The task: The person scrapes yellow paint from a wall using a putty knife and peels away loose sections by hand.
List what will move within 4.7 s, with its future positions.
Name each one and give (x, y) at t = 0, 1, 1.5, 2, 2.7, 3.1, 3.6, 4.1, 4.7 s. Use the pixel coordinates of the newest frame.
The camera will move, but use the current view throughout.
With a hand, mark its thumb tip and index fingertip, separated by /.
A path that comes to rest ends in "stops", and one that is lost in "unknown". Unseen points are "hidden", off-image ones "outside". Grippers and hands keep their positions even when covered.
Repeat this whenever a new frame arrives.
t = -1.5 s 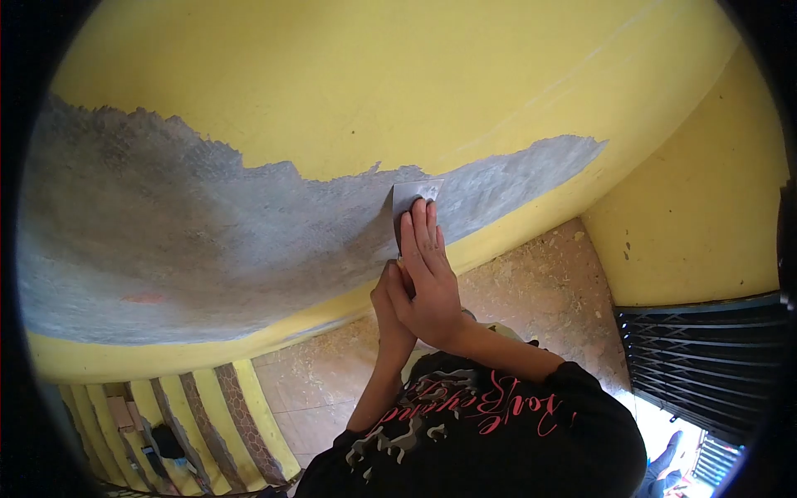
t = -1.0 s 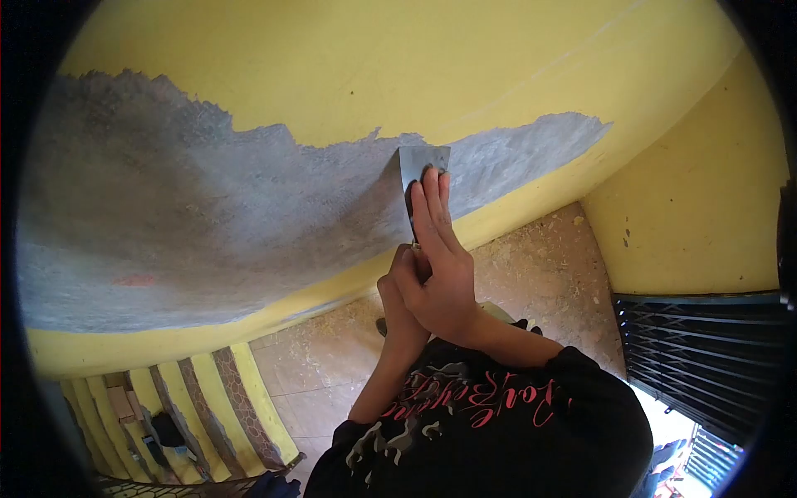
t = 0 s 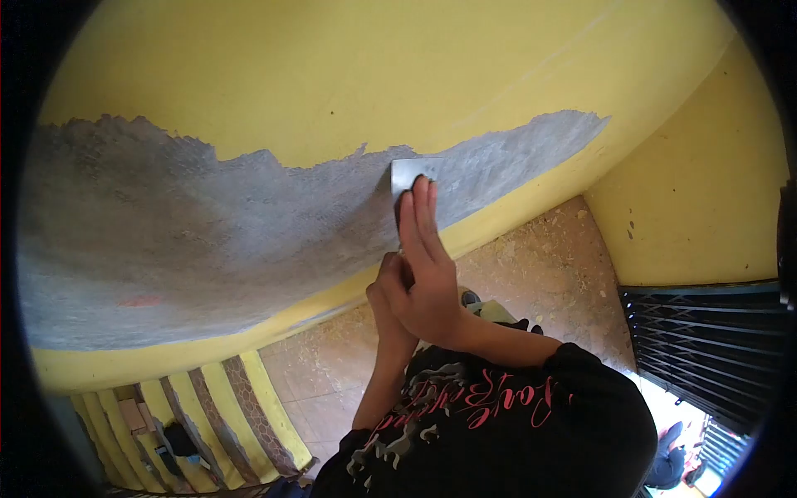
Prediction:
metal putty knife: (406, 209) (391, 214) (410, 191) (385, 213) (418, 208) (430, 197) (438, 200) (439, 191) (423, 199)
left hand: (418, 268)/(409, 266) (390, 275)/(386, 276) (411, 257)/(406, 248) (391, 266)/(389, 256) (429, 273)/(419, 256) (444, 262)/(433, 243) (437, 273)/(424, 247) (444, 267)/(429, 236) (421, 272)/(418, 245)
right hand: (401, 257)/(408, 196) (376, 262)/(404, 195) (397, 245)/(410, 173) (371, 266)/(391, 196) (409, 249)/(430, 179) (422, 242)/(442, 170) (418, 237)/(448, 166) (419, 231)/(454, 157) (405, 234)/(439, 162)

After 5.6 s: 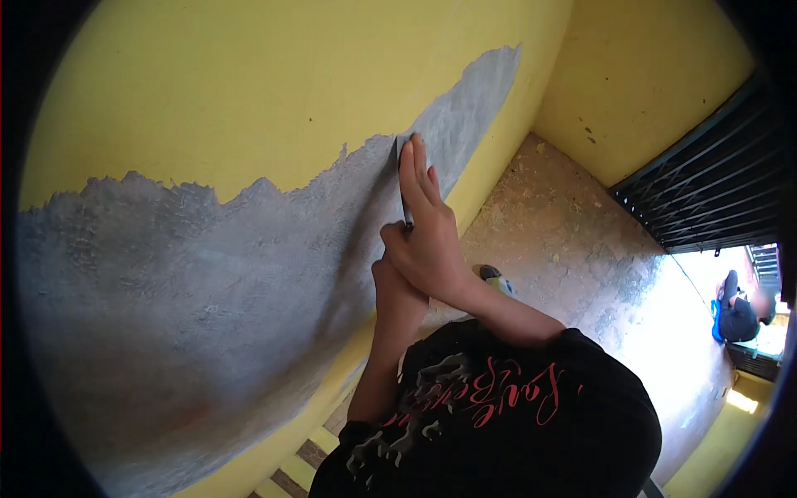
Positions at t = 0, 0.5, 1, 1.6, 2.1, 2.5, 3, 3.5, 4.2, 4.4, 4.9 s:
metal putty knife: (407, 184) (416, 163) (410, 175) (421, 159) (411, 164) (414, 161) (417, 159) (432, 127) (417, 159) (429, 132) (421, 161)
left hand: (432, 256)/(416, 229) (438, 236)/(423, 220) (438, 257)/(421, 230) (442, 239)/(435, 227) (433, 241)/(423, 223) (440, 245)/(434, 232) (440, 242)/(436, 227) (441, 226)/(433, 206) (450, 233)/(439, 214) (454, 217)/(443, 195) (450, 220)/(426, 194)
right hand: (405, 222)/(412, 145) (418, 196)/(427, 122) (415, 209)/(416, 141) (424, 190)/(433, 126) (410, 195)/(414, 134) (413, 195)/(417, 131) (420, 189)/(421, 128) (431, 158)/(439, 96) (424, 186)/(424, 124) (435, 161)/(445, 96) (419, 204)/(424, 150)

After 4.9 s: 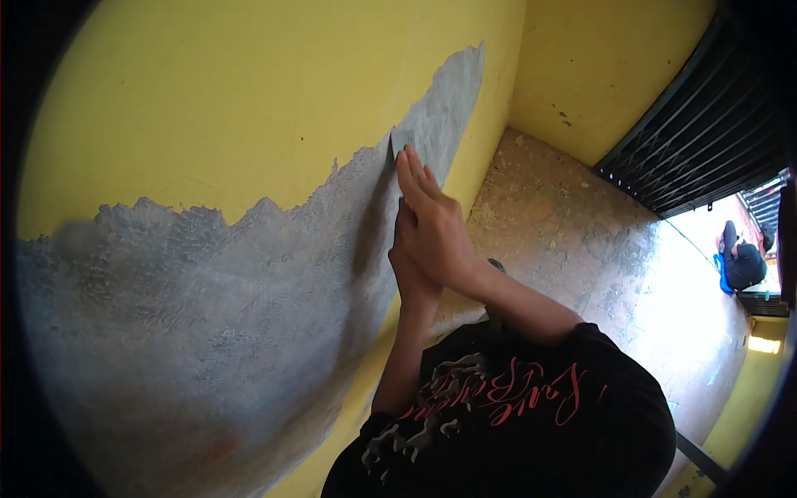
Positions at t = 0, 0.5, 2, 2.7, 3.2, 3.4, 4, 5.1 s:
metal putty knife: (406, 168) (418, 170) (417, 167) (416, 165) (415, 163) (413, 145) (410, 120) (423, 139)
left hand: (442, 221)/(416, 200) (469, 225)/(438, 206) (468, 219)/(438, 203) (465, 210)/(442, 196) (463, 213)/(456, 196) (475, 217)/(459, 201) (465, 192)/(442, 178) (481, 190)/(454, 184)
right hand: (410, 209)/(407, 157) (426, 204)/(415, 153) (427, 202)/(416, 152) (428, 187)/(415, 136) (426, 188)/(411, 135) (425, 167)/(412, 113) (426, 139)/(413, 80) (438, 158)/(421, 110)

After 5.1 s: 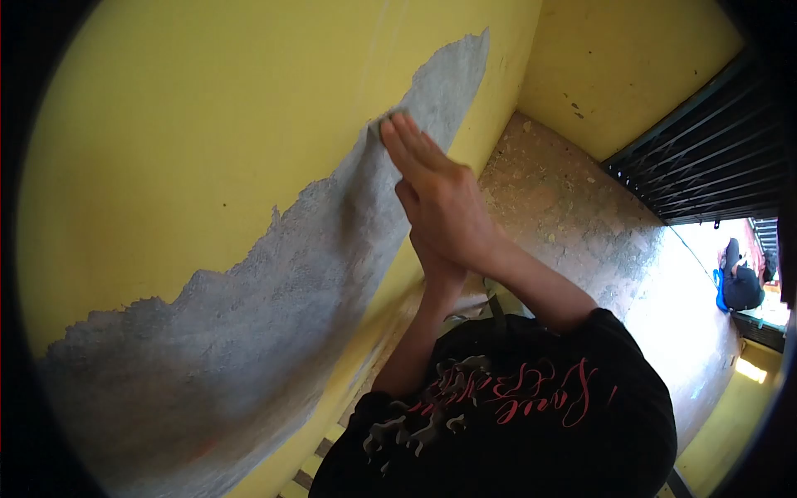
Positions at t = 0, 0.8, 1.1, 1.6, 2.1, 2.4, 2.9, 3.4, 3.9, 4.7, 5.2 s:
metal putty knife: (401, 149) (403, 132) (383, 112) (413, 149) (415, 146) (383, 125) (416, 145) (419, 146) (416, 128) (418, 160) (463, 207)
left hand: (466, 205)/(438, 194) (466, 204)/(437, 186) (454, 192)/(428, 176) (467, 194)/(446, 183) (466, 194)/(446, 183) (454, 185)/(432, 174) (460, 186)/(434, 175) (455, 183)/(446, 177) unknown
right hand: (413, 177)/(393, 124) (416, 160)/(396, 105) (403, 144)/(380, 79) (422, 169)/(400, 122) (429, 167)/(404, 119) (402, 141)/(370, 85) (431, 168)/(407, 114) (435, 165)/(406, 115) (431, 155)/(398, 104) (422, 184)/(402, 142) (492, 224)/(490, 217)

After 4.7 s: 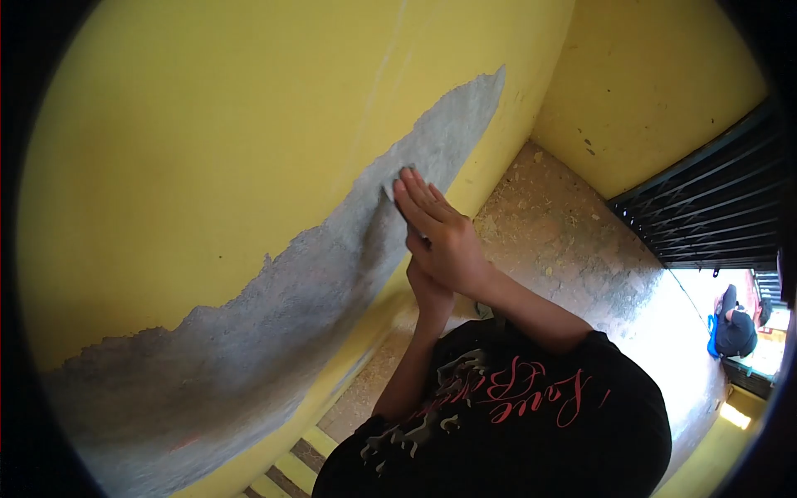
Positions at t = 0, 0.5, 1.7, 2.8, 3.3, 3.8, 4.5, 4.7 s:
metal putty knife: (411, 207) (458, 244) (455, 239) (301, 429) (170, 465) (153, 436) (142, 432) (147, 429)
right hand: (413, 229)/(397, 188) (484, 264)/(483, 256) (471, 269)/(461, 280) (351, 477)/(350, 443) (215, 489)/(189, 460) (207, 447)/(163, 444) (186, 446)/(142, 432) (193, 448)/(149, 424)

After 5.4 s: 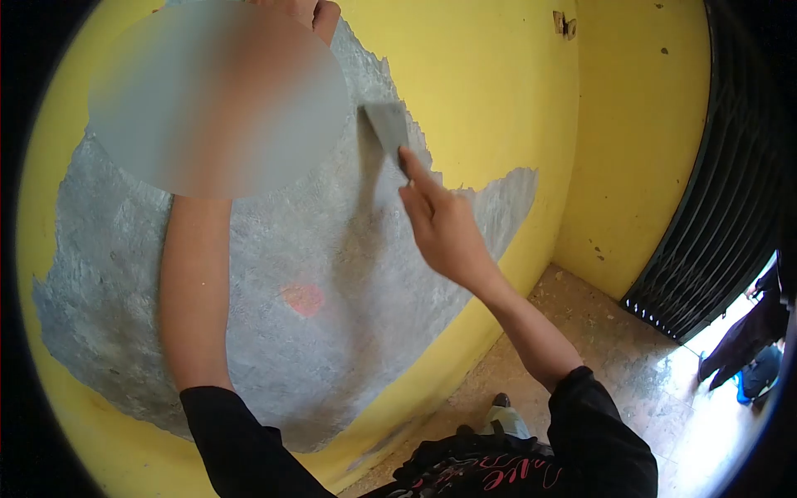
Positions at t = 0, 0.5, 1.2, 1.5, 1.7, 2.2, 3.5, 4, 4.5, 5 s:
metal putty knife: (398, 152) (397, 140) (408, 139) (410, 148) (417, 146) (410, 144) (411, 132) stops
left hand: outside (327, 7)/outside (306, 39)/(346, 10) (314, 40)/(353, 15) (314, 41)/(353, 16) (315, 43)/(355, 21) (316, 47)/(355, 26) stops
right hand: (409, 198)/(410, 157) (412, 181)/(415, 137) (426, 186)/(421, 143) (426, 192)/(424, 145) (434, 191)/(430, 146) (426, 190)/(423, 147) (425, 176)/(422, 138) (427, 169)/(420, 135) stops

